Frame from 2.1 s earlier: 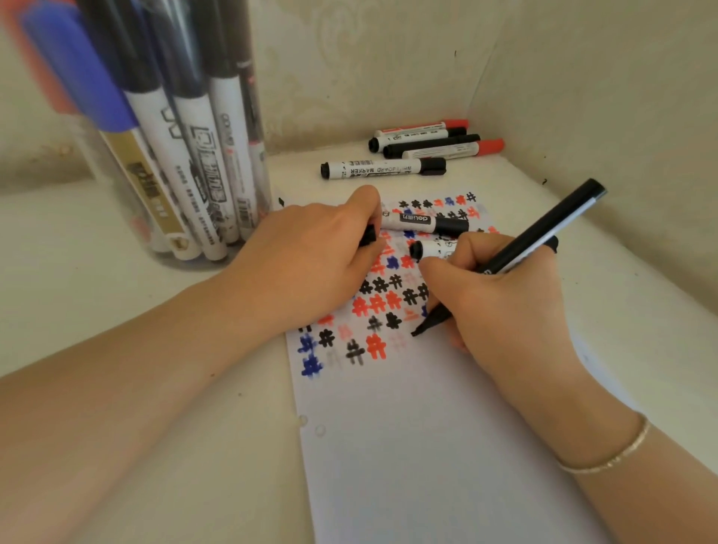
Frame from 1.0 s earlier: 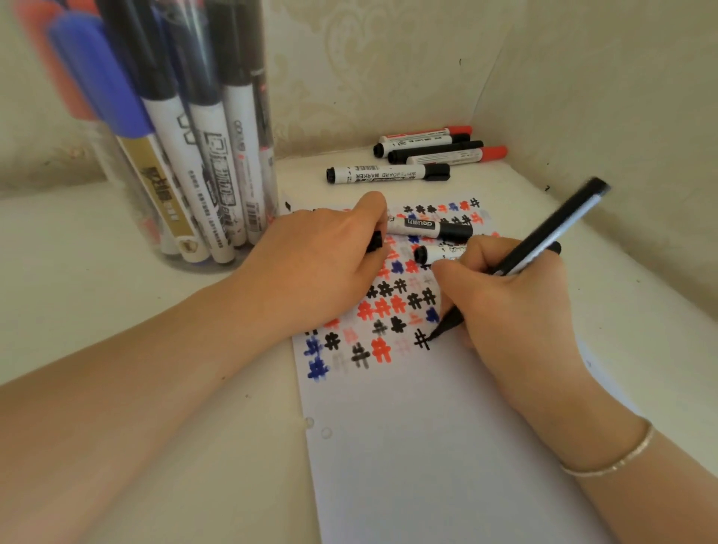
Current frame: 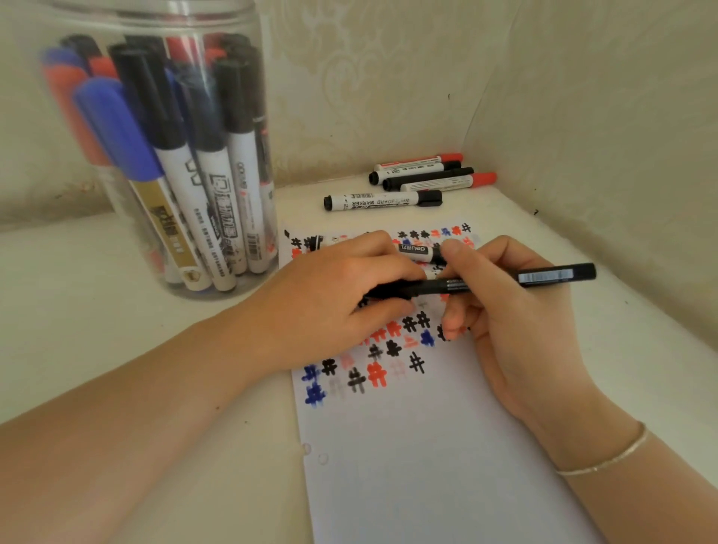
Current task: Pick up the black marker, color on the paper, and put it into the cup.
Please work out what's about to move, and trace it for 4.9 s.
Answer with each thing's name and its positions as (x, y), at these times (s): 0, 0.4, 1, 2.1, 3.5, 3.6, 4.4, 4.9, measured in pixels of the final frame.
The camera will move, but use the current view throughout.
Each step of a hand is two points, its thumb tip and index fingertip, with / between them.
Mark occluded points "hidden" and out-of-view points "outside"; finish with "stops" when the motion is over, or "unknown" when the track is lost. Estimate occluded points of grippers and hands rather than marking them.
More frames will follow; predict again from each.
slim black marker: (482, 282) (428, 273) (438, 195) outside hidden hidden hidden hidden
white marker with black cap and striped end: (413, 251) (413, 251) (413, 251) (303, 38) (514, 169) (554, 166) (515, 273) (524, 260)
left hand: (424, 301)/(432, 278) (422, 272)/(438, 277) (468, 134)/(430, 133) outside (494, 224)/(465, 195) (453, 234)/(422, 200) (389, 264)/(382, 267) (396, 274)/(383, 273)
right hand: (447, 245)/(459, 278) (483, 234)/(493, 246) (479, 173)/(516, 213) outside (460, 144)/(483, 165) (499, 138)/(501, 158) (446, 292)/(466, 319) (453, 291)/(468, 312)

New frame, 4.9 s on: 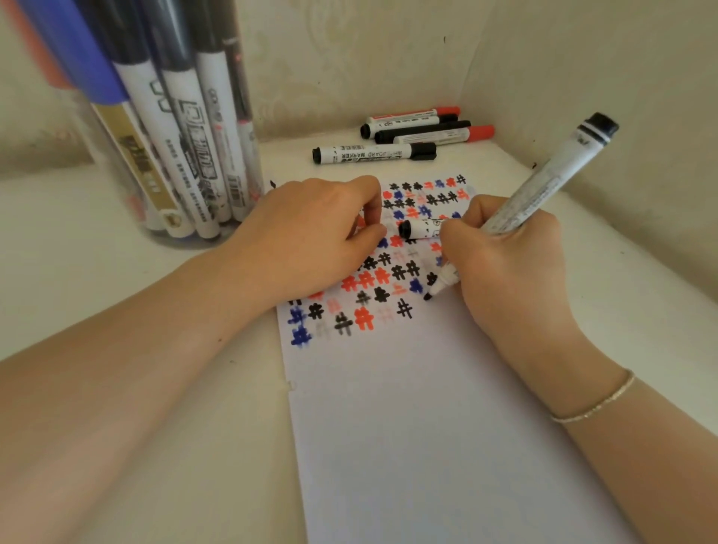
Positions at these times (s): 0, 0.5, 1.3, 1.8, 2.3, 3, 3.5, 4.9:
white marker with black cap and striped end: (522, 204) (518, 206) (506, 210) (579, 211) (536, 212) (427, 203) (434, 197) outside
white whiteboard marker with black cap: (429, 229) (429, 229) (429, 229) (429, 229) (429, 229) (429, 229) (429, 229) outside
left hand: (390, 223)/(377, 222) (390, 223)/(377, 221) (392, 220)/(380, 217) (400, 225)/(418, 167) (423, 248)/(431, 214) (390, 174)/(360, 220) (397, 159)/(386, 191) outside
right hand: (448, 237)/(463, 257) (448, 238)/(471, 259) (441, 237)/(473, 253) (498, 162)/(493, 186) (474, 184)/(497, 220) (506, 168)/(513, 210) (480, 168)/(489, 214) outside

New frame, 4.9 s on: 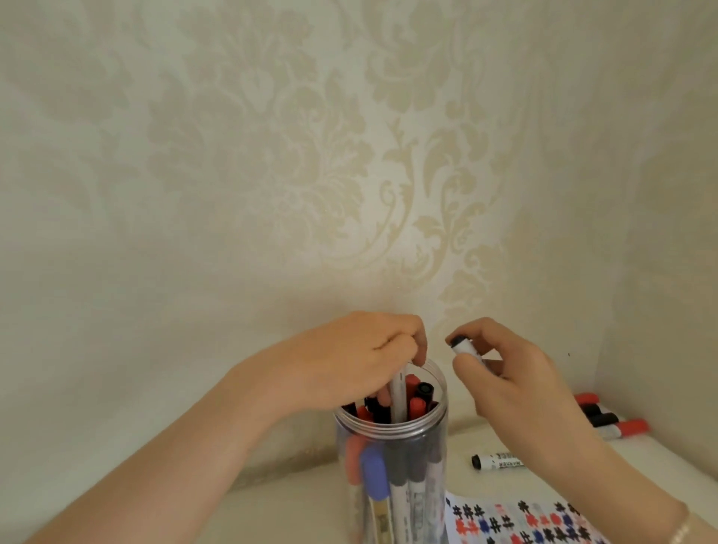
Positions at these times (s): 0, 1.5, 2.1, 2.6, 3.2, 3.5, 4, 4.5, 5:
white marker with black cap and striped end: (398, 390) (388, 460) (448, 424) (527, 413) (547, 423) (542, 417) (533, 409) (526, 435) (488, 424)
white whiteboard marker with black cap: (477, 361) (506, 473) (497, 426) (584, 393) (600, 380) (588, 379) (571, 378) (558, 393) (506, 363)
clear plastic jar of markers: (393, 460) (400, 496) (403, 485) (434, 500) (421, 504) (422, 498) (419, 487) (436, 491) (454, 499)
left hand: (411, 337)/(427, 361) (413, 478)/(415, 446) (420, 413)/(401, 395) outside/(423, 450) outside/(436, 460) (442, 541)/(400, 497) (423, 462)/(371, 438) (399, 466)/(423, 436) (448, 439)/(457, 446)
right hand: (455, 352)/(441, 348) (443, 446)/(429, 420) (411, 426)/(436, 425) (480, 364)/(538, 367) (496, 354)/(543, 364) unknown

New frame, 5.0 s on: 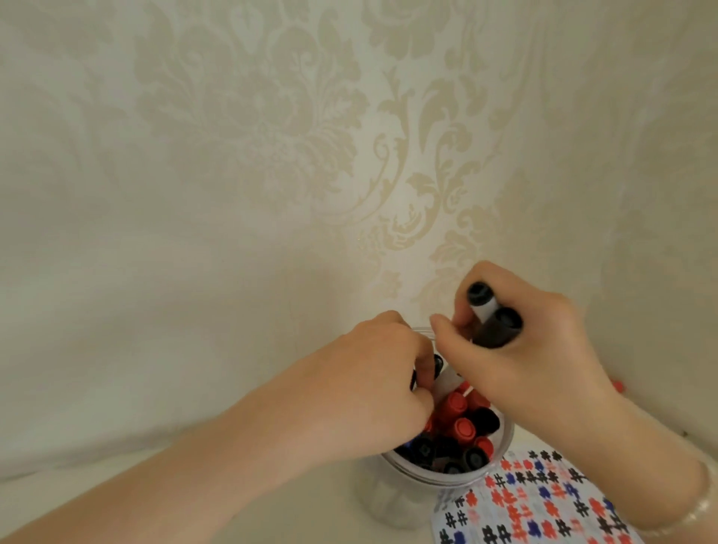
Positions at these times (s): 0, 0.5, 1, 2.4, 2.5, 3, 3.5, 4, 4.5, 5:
white marker with black cap and striped end: (466, 365) (468, 360) (469, 348) hidden hidden hidden hidden hidden hidden hidden
white whiteboard marker with black cap: (487, 308) (500, 297) (479, 293) (513, 328) (514, 323) (567, 371) (657, 419) (634, 494) (648, 495) (646, 489)
clear plastic jar of markers: (432, 435) (431, 434) (437, 434) (396, 385) stops
left hand: (429, 382)/(437, 388) (457, 420)/(413, 400) (440, 394)/(445, 408) (398, 281)/(378, 297) (449, 272)/(421, 272) (548, 400)/(571, 411) outside/(547, 467) outside/(572, 492) stops
right hand: (429, 316)/(466, 326) (434, 305)/(475, 322) (411, 308)/(456, 320) (476, 249)/(466, 288) (499, 241)/(490, 303) (509, 369)/(551, 379) (595, 400)/(582, 398) (576, 495)/(593, 511) (587, 495)/(613, 509) (586, 495)/(620, 518)

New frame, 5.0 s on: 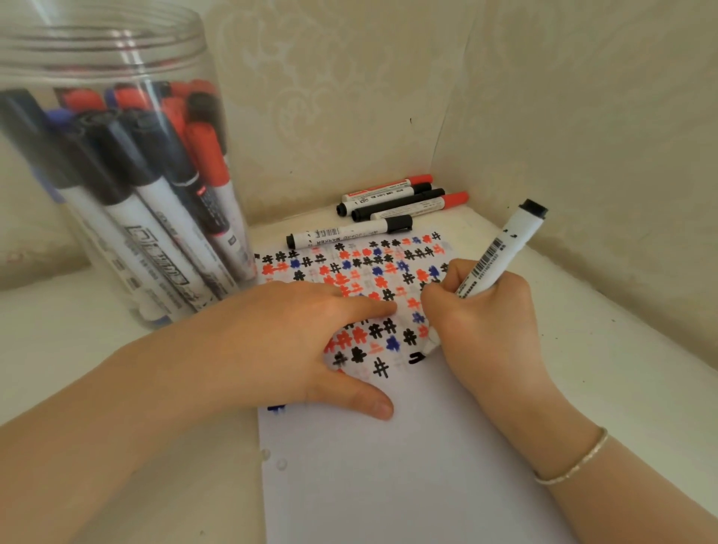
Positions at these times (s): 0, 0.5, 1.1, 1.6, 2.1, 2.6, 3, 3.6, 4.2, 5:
white whiteboard marker with black cap: (482, 273) (493, 275) (534, 275) (486, 282) (447, 274) (425, 281) (402, 144) outside outside outside
white whiteboard marker with black cap: (349, 232) (349, 232) (349, 232) (349, 232) (349, 232) (349, 232) (340, 186) (322, 91) (242, 15) (234, 5)
clear plastic jar of markers: (132, 168) (132, 168) (132, 168) (132, 168) (132, 168) (132, 168) (132, 168) (132, 168) (140, 192) (121, 196)
left hand: (409, 415)/(415, 293) (410, 417)/(415, 292) (356, 311)/(394, 257) (382, 325)/(394, 276) (396, 273)/(413, 280) (390, 273)/(386, 293) (461, 63)/(406, 111) unknown
right hand: (425, 295)/(455, 307) (428, 295)/(448, 302) (487, 230)/(476, 248) (438, 252)/(448, 283) (473, 231)/(432, 271) (438, 244)/(451, 293) (415, 117)/(383, 177) (301, 96)/(316, 103) (186, 4)/(159, 42) (156, 9)/outside

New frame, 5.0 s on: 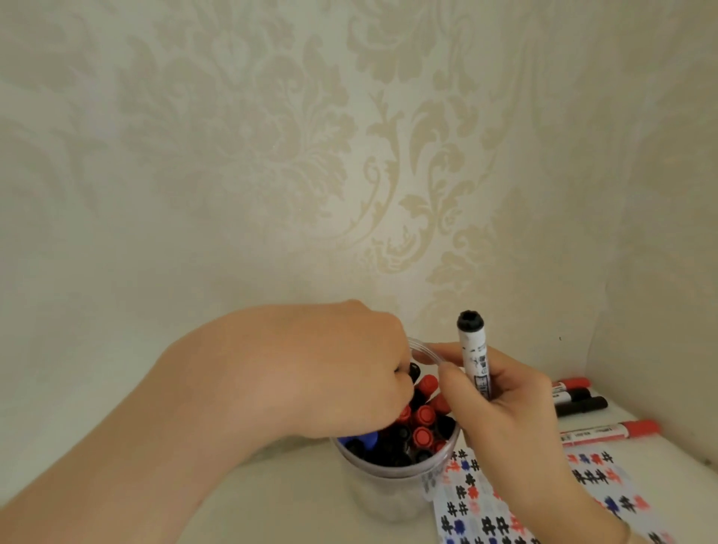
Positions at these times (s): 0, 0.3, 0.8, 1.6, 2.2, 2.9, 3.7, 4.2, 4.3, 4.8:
white whiteboard marker with black cap: (404, 368) (387, 380) hidden hidden hidden hidden hidden hidden hidden hidden
white whiteboard marker with black cap: (478, 376) (478, 363) (493, 321) (634, 409) outside (689, 534) (686, 530) (687, 536) (695, 532) outside
clear plastic jar of markers: (395, 437) (398, 433) (388, 432) (376, 408) stops
left hand: (414, 369)/(403, 392) (391, 351)/(394, 346) (422, 289)/(413, 298) (629, 424)/(641, 467) (558, 476)/(549, 482) (587, 529)/(564, 522) (589, 529)/(565, 522) (588, 527)/(563, 520) (590, 527)/(561, 520) (557, 497)/(573, 498)
right hand: (437, 366)/(417, 356) (439, 354)/(420, 346) (461, 284)/(447, 321) (577, 403)/(589, 416) (612, 480)/(641, 501) (604, 535)/outside (616, 539)/outside (612, 543)/outside (611, 533)/outside (635, 491)/(657, 523)

